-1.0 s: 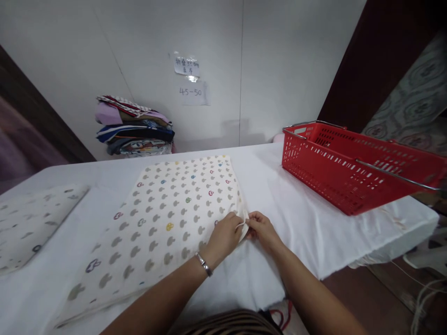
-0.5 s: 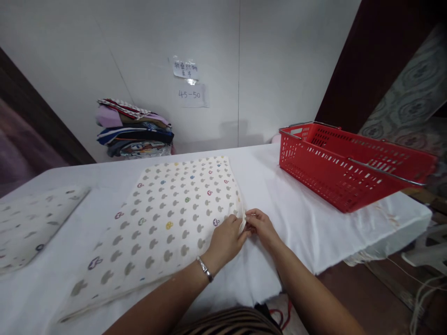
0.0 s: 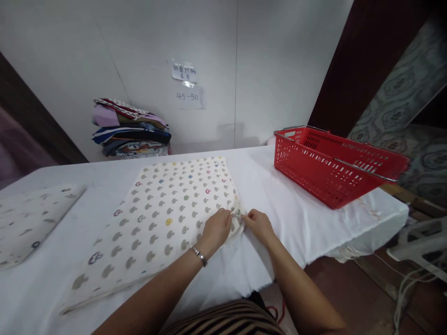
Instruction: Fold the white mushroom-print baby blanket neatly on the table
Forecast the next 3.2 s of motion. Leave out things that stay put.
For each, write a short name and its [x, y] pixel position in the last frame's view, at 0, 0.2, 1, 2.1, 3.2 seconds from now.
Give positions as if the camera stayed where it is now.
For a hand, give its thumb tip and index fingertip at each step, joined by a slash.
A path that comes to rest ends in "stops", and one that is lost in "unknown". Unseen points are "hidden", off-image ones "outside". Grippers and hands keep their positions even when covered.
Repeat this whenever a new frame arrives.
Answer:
left hand: [231, 215]/[231, 223] [232, 216]/[231, 222] [236, 223]/[238, 223] [233, 220]/[234, 221] [231, 239]/[237, 232]
right hand: [244, 215]/[248, 221] [245, 219]/[246, 222] [243, 215]/[247, 217] [243, 215]/[246, 220] [243, 218]/[246, 212]

